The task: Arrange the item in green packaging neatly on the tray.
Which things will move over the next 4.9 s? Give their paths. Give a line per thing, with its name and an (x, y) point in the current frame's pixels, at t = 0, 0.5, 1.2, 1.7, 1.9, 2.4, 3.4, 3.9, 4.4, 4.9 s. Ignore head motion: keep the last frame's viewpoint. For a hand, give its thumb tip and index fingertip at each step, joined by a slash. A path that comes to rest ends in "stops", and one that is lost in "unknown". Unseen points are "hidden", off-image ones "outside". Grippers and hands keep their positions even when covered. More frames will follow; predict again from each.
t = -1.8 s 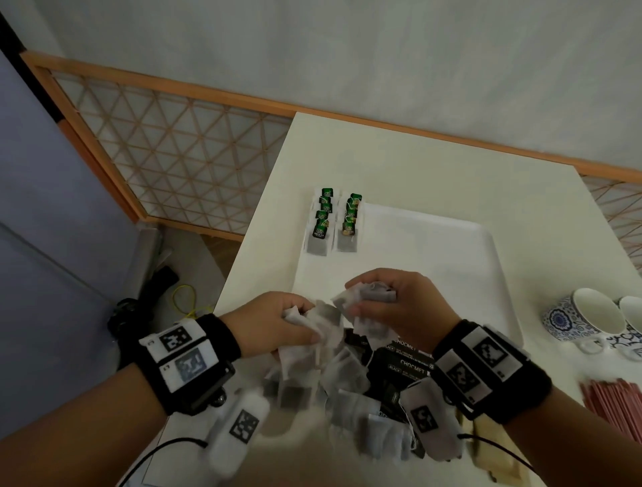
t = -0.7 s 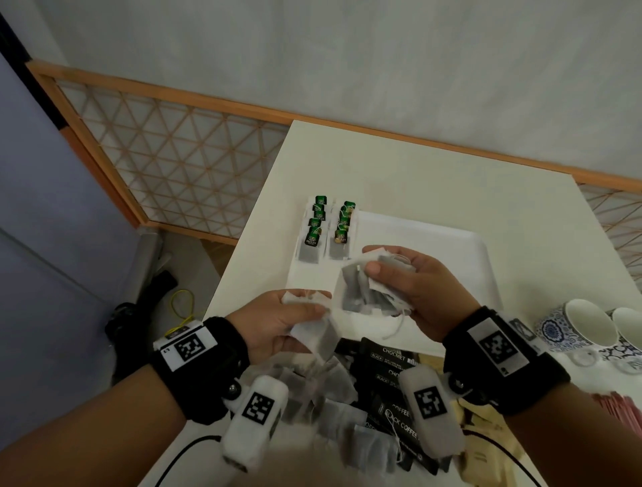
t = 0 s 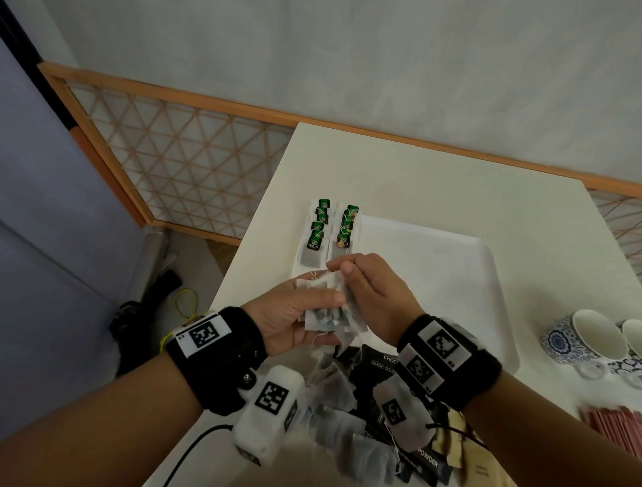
bunch of white tea bags with green tags: (329, 306) (319, 293) (297, 277) (270, 248) (269, 248) (278, 248) (295, 245) (287, 244) (275, 240) (286, 241)
tea bag with green tag: hidden hidden (350, 255) (311, 264) (310, 265) (312, 264) hidden hidden (312, 258) (312, 258)
tea bag with green tag: hidden hidden hidden hidden hidden hidden (325, 247) (330, 247) (349, 251) (340, 250)
left hand: (349, 295)/(356, 285) (326, 278)/(335, 282) (310, 284)/(317, 275) (281, 248)/(285, 242) (279, 251)/(284, 243) (291, 251)/(295, 241) (307, 240)/(317, 243) (301, 239)/(310, 243) (287, 235)/(292, 234) (298, 235)/(303, 232)
right hand: (346, 262)/(330, 267) (345, 303)/(333, 274) (363, 253)/(360, 257) (321, 256)/(317, 260) (322, 255)/(322, 248) (321, 246)/(327, 244) (319, 272)/(328, 235) (335, 258)/(331, 262) (358, 261)/(352, 264) (346, 260)/(358, 253)

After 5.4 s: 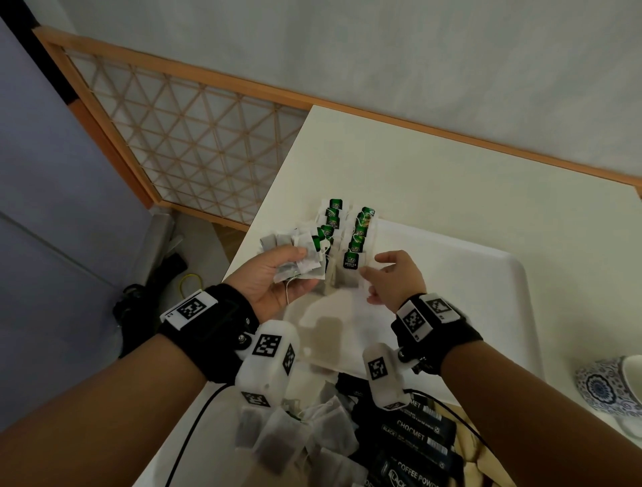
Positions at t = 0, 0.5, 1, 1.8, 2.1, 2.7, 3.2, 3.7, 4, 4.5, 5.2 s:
bunch of white tea bags with green tags: (294, 254) (306, 261) (299, 259) (299, 256) (274, 244) (282, 245) (307, 261) (274, 253) (240, 237) (262, 241) (273, 243)
tea bag with green tag: hidden (330, 265) (333, 269) (346, 260) (356, 279) (349, 278) stops
tea bag with green tag: hidden hidden hidden (315, 261) (289, 249) (297, 249) (326, 263) (326, 257) (314, 299) (316, 280) (313, 280)
left hand: (308, 251)/(314, 248) (322, 251)/(336, 255) (320, 260)/(333, 257) (320, 262)/(322, 262) (291, 246)/(293, 241) (299, 245)/(303, 240) (312, 233)/(333, 247) (290, 250)/(301, 249) (253, 236)/(260, 230) (275, 237)/(282, 234) (284, 238)/(293, 236)
right hand: (362, 265)/(374, 259) (322, 262)/(336, 244) (310, 288)/(324, 238) (353, 252)/(345, 260) (366, 276)/(366, 265) (364, 266)/(373, 257) (322, 261)/(335, 261) (342, 250)/(335, 246) (320, 286)/(313, 284) (321, 263)/(316, 264) (314, 286)/(309, 285)

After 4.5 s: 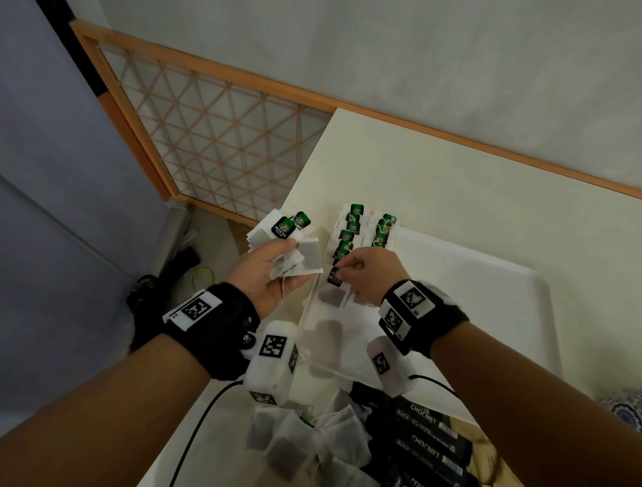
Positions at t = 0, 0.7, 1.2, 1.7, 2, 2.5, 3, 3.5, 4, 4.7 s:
bunch of white tea bags with green tags: (284, 243) (294, 246) (318, 269) (295, 259) (300, 259) (313, 261) (314, 262) (325, 281) (294, 279) (309, 289)
tea bag with green tag: hidden hidden (330, 254) (376, 270) (369, 310) (370, 299) stops
left hand: (297, 240)/(303, 237) (306, 242)/(313, 240) (342, 267)/(351, 263) (307, 249)/(312, 249) (311, 250)/(317, 251) (324, 251)/(331, 254) (326, 252)/(333, 254) (347, 281)/(355, 276) (312, 277)/(319, 263) (323, 272)/(337, 269)
right hand: (340, 268)/(335, 270) (332, 291)/(328, 290) (346, 242)/(346, 250) (383, 268)/(376, 271) (377, 305)/(378, 312) (374, 285)/(379, 277) (359, 299)/(367, 289) (341, 252)/(341, 254) (344, 257)/(342, 251) (344, 259)/(340, 255)

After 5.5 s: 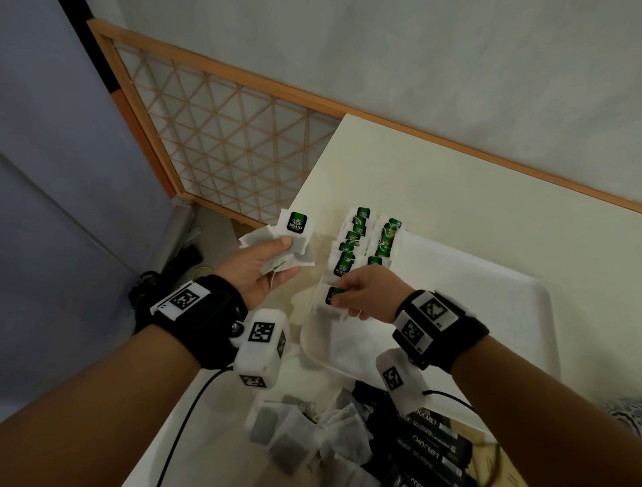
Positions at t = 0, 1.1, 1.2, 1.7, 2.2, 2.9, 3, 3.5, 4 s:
bunch of white tea bags with green tags: (279, 246) (318, 272) (313, 269) (309, 262) (315, 266) (310, 267) (311, 268) (309, 267) (277, 257)
tea bag with green tag: (294, 228) (382, 284) (380, 296) (377, 305) (373, 304) (384, 305) stops
tea bag with green tag: hidden hidden hidden hidden hidden (340, 276) (342, 275) (345, 274) (320, 310)
left hand: (291, 240)/(296, 236) (334, 278)/(335, 259) (327, 273)/(326, 254) (321, 262)/(319, 247) (319, 269)/(327, 253) (327, 270)/(335, 258) (327, 270)/(335, 259) (329, 267)/(336, 261) (283, 245)/(296, 243)
right hand: (331, 298)/(331, 299) (377, 269)/(376, 266) (374, 286)/(372, 283) (371, 288)/(380, 277) (360, 307)/(357, 300) (343, 268)/(346, 255) (342, 271)/(347, 257) (330, 285)/(337, 260) (328, 299)/(325, 305)

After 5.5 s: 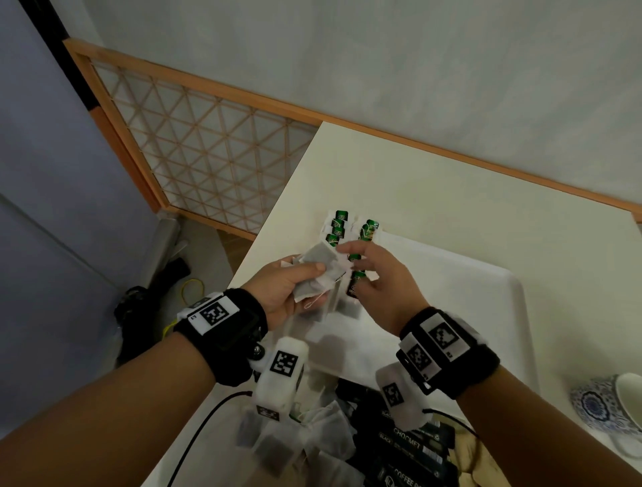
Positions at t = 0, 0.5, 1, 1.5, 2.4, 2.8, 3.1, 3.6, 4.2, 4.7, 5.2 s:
bunch of white tea bags with green tags: (316, 271) (301, 273) (297, 266) (299, 266) (305, 271) (312, 271) (308, 277) (269, 266) (281, 264) (286, 264) (298, 292)
tea bag with green tag: (329, 259) (352, 316) (352, 307) stops
tea bag with green tag: hidden hidden hidden hidden hidden (326, 269) (323, 277) (312, 323) (305, 314) (307, 310) (313, 308)
left hand: (325, 267)/(328, 264) (302, 266)/(311, 260) (303, 263)/(301, 250) (302, 262)/(302, 250) (300, 271)/(309, 256) (316, 274)/(317, 262) (318, 268)/(321, 266) (273, 262)/(273, 257) (280, 252)/(281, 252) (287, 254)/(290, 255) (312, 268)/(319, 276)
right hand: (361, 281)/(337, 252) (358, 303)/(354, 302) (358, 292)/(362, 285) (366, 249)/(364, 250) (371, 296)/(376, 278) (353, 285)/(343, 254) (338, 275)/(327, 269) (316, 311)/(297, 310) (308, 315)/(309, 312) (304, 306)/(305, 306) (335, 275)/(333, 270)

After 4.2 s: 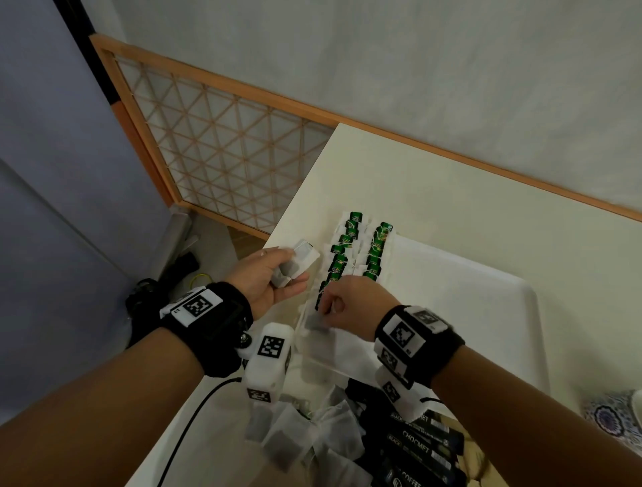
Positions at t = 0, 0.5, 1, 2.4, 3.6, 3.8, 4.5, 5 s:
bunch of white tea bags with green tags: (296, 262) (301, 262) (312, 291) hidden hidden hidden hidden hidden
tea bag with green tag: hidden hidden (335, 279) (358, 314) (359, 314) (358, 312) (358, 318) (358, 318)
tea bag with green tag: hidden hidden hidden (314, 263) (328, 305) (328, 308) (321, 317) (321, 317)
loose pile of white tea bags: (312, 435) (312, 435) (312, 435) (312, 435) (312, 435) (312, 435) (320, 432) (322, 426)
left hand: (295, 250)/(296, 250) (302, 252)/(305, 254) (327, 267)/(333, 275) (318, 260)/(318, 258) (327, 322)/(332, 309) (324, 318)/(334, 307) (295, 470)/(287, 371) (301, 463)/(286, 414)
right hand: (321, 314)/(322, 311) (317, 305)/(318, 305) (351, 275)/(349, 271) (356, 329)/(350, 323) (364, 325)/(364, 325) (362, 323)/(361, 322) outside/(357, 470) outside/(348, 486)

